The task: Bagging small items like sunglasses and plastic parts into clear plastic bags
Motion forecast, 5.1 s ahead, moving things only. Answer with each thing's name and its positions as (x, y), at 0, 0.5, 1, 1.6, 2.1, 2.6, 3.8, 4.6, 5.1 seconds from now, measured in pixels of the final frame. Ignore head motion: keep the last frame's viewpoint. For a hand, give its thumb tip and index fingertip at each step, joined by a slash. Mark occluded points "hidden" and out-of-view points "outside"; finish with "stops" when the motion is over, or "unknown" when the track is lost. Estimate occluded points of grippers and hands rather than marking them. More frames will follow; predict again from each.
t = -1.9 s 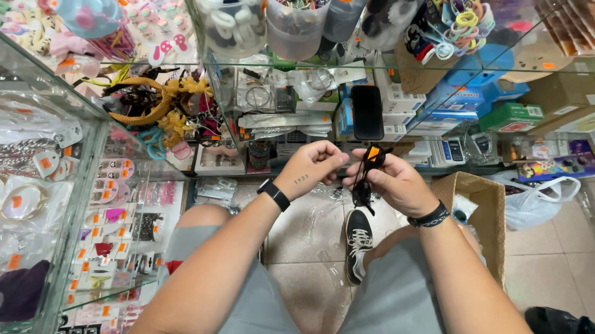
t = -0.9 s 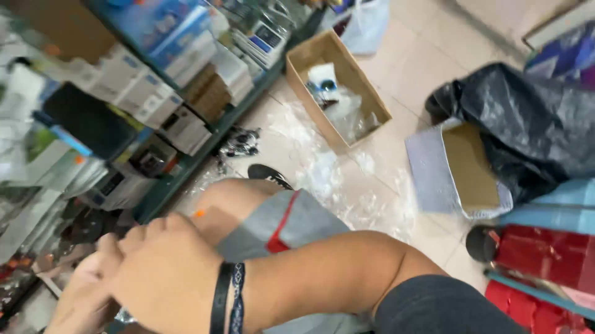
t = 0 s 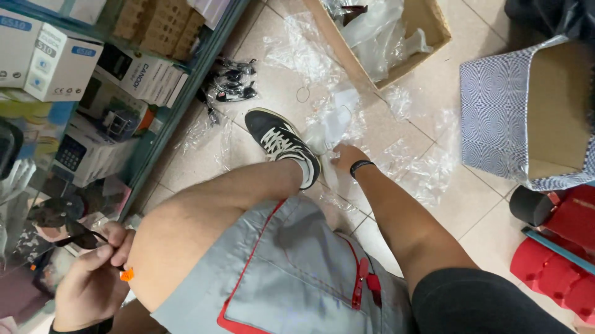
dark sunglasses: (79, 237) (113, 223) (113, 229) (120, 225) (118, 223) (60, 267) outside outside outside
clear zip bag with price label: (335, 119) (335, 119) (335, 119) (335, 119) (344, 107) (324, 102) (154, 129) (136, 130) (64, 175)
whitish translucent plastic bag: (334, 122) (334, 122) (334, 122) (334, 122) (344, 109) (328, 117) (154, 155) (239, 128) (231, 94)
left hand: (105, 250)/(113, 247) (135, 227)/(133, 244) (133, 236)/(140, 242) (138, 230)/(138, 248) (137, 229)/(137, 250) (111, 248)/(116, 253) outside outside outside
right hand: (332, 161)/(335, 151) (315, 151)/(325, 153) (333, 155)/(332, 157) (345, 140)/(347, 139) (334, 127)/(343, 132) (327, 120)/(328, 105) (100, 326)/(79, 333) (144, 222)/(141, 205) (191, 188)/(186, 173)

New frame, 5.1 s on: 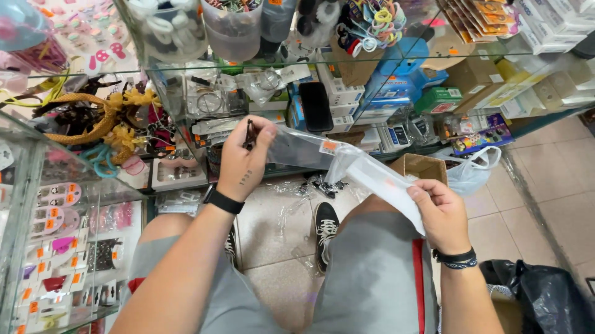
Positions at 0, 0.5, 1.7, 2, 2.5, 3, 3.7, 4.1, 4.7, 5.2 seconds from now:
dark sunglasses: (250, 135) (254, 140) (257, 134) (265, 145) (266, 145) (286, 160) (303, 175) (305, 176) (308, 176) (311, 178)
clear zip bag with price label: (305, 150) (310, 156) (311, 148) (330, 170) (321, 162) (308, 142) (327, 156) stops
whitish translucent plastic bag: (381, 184) (407, 209) hidden hidden hidden hidden hidden hidden hidden hidden
left hand: (273, 123)/(275, 128) (280, 134)/(277, 141) (285, 129)/(279, 138) (295, 145)/(290, 155) (302, 151)/(299, 140) (320, 169)/(321, 163) (329, 182)/(333, 175) (325, 181)/(330, 178) (324, 182)/(327, 180) (327, 181)/(332, 178)
right hand: (414, 187)/(412, 183) (432, 221)/(433, 219) (412, 204)/(399, 197) (429, 235)/(425, 214) (346, 182)/(345, 174) (331, 175)/(344, 170) (330, 181)/(336, 177) (329, 182)/(335, 181) (326, 187)/(333, 188) (332, 183)/(340, 180)

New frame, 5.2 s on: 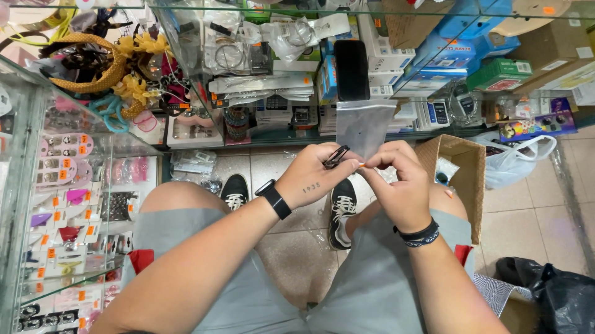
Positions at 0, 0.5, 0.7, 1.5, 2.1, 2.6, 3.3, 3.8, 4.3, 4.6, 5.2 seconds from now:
dark sunglasses: (336, 157) (333, 156) (330, 153) (334, 164) (335, 161) (326, 158) (320, 155) (320, 154) (333, 172) (328, 165) (329, 167)
clear zip bag with price label: (363, 133) (360, 129) (351, 123) (353, 132) (357, 132) (351, 130) (349, 131) (348, 128) (359, 141) (356, 134) (356, 131)
left hand: (354, 163)/(361, 159) (356, 163)/(363, 160) (355, 154)/(362, 150) (361, 164)/(367, 160) (362, 163)/(367, 158) (364, 162)/(363, 160) (363, 162)/(363, 158) (362, 161)/(362, 156) (372, 170)/(375, 164) (367, 165)/(370, 158) (371, 173)/(374, 165)
right hand: (359, 164)/(369, 163) (358, 166)/(372, 168) (371, 158)/(388, 163) (368, 163)/(375, 172) (367, 163)/(385, 173) (368, 163)/(387, 177) (372, 162)/(375, 184) (370, 160)/(386, 181) (375, 166)/(386, 179) (379, 162)/(390, 179) (376, 163)/(385, 185)

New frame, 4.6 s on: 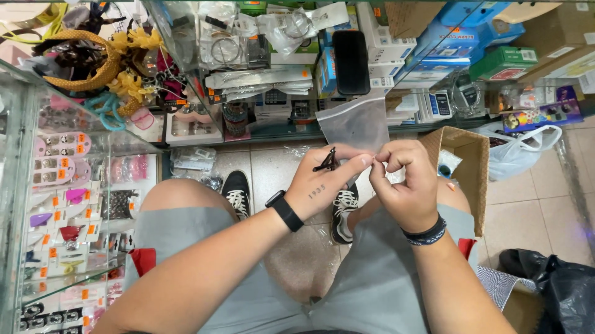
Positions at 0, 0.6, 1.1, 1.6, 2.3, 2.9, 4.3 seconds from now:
dark sunglasses: (327, 161) (329, 163) (315, 145) (293, 124) (320, 147) (325, 155) (320, 147)
clear zip bag with price label: (355, 128) (356, 125) (346, 117) (330, 115) (344, 129) (348, 122) (343, 129)
left hand: (367, 159)/(370, 152) (371, 168)/(374, 160) (366, 150)/(364, 147) (343, 129)/(341, 129) (359, 151)/(363, 144) (365, 157)/(368, 150) (361, 155)/(362, 150)
right hand: (379, 157)/(391, 173) (376, 157)/(386, 179) (370, 158)/(372, 153) (367, 157)/(366, 155) (366, 157)/(374, 167) (368, 163)/(382, 171) (365, 158)/(378, 177)

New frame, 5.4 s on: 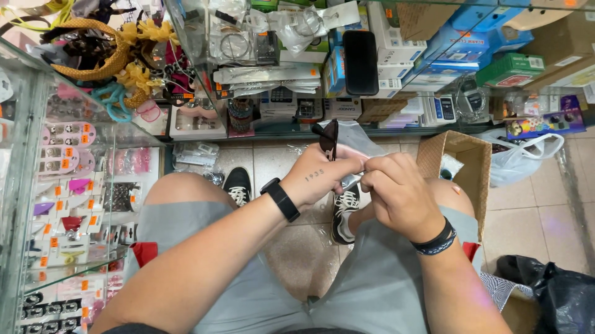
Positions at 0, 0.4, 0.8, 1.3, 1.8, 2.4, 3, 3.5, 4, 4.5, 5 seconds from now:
dark sunglasses: (328, 138) (326, 137) (322, 145) (329, 157) (329, 154) (319, 142) (318, 135) (335, 162) (333, 171) (336, 156) (353, 164)
clear zip bag with price label: (353, 144) (354, 145) (354, 137) (359, 123) (360, 120) (355, 131) (352, 131) (351, 141) (350, 162) stops
left hand: (368, 163)/(366, 162) (368, 159)/(368, 156) (375, 152)/(368, 147) (382, 162)/(379, 152) (380, 162)/(378, 151) (380, 148)/(369, 153) (357, 146)/(360, 139) (349, 166)/(362, 158) (353, 185)/(362, 175) (344, 162)/(346, 155) (344, 172)/(348, 158)
right hand: (371, 178)/(369, 190) (377, 171)/(375, 183) (376, 158)/(380, 157) (380, 162)/(384, 165) (386, 160)/(388, 163) (389, 152)/(390, 158) (399, 149)/(389, 152) (391, 151)/(381, 146) (359, 161)/(359, 153) (345, 173)/(366, 142) (337, 169)/(347, 149)

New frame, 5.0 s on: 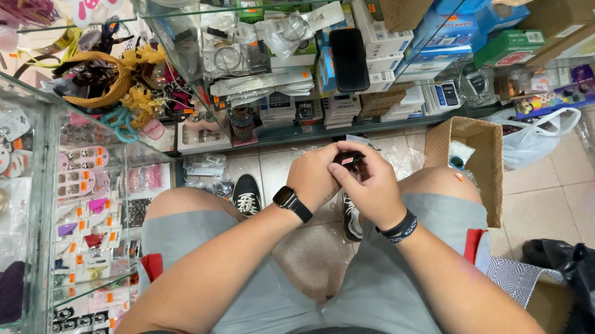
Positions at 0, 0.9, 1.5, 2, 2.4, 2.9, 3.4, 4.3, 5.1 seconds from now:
dark sunglasses: (349, 160) (407, 137) (409, 140) (393, 169) (392, 169) (423, 144) (401, 160) (408, 150) (410, 155)
clear zip bag with price label: (347, 155) (346, 161) (350, 166) (348, 168) (340, 166) (359, 178) (357, 193) (345, 185) (343, 186)
left hand: (341, 168)/(345, 154) (344, 158)/(345, 140) (351, 165)/(346, 151) (348, 151)/(352, 140) (346, 153)/(343, 133) (366, 184)/(359, 151) (368, 186)/(363, 152) (358, 170)/(359, 147) (351, 154)/(350, 151)
right hand: (333, 166)/(340, 146) (423, 122)/(407, 121) (420, 130)/(414, 120) (360, 160)/(367, 149) (383, 136)/(373, 154) (459, 133)/(435, 133) (408, 161)/(402, 154) (416, 134)/(410, 135) (413, 142)/(408, 142)

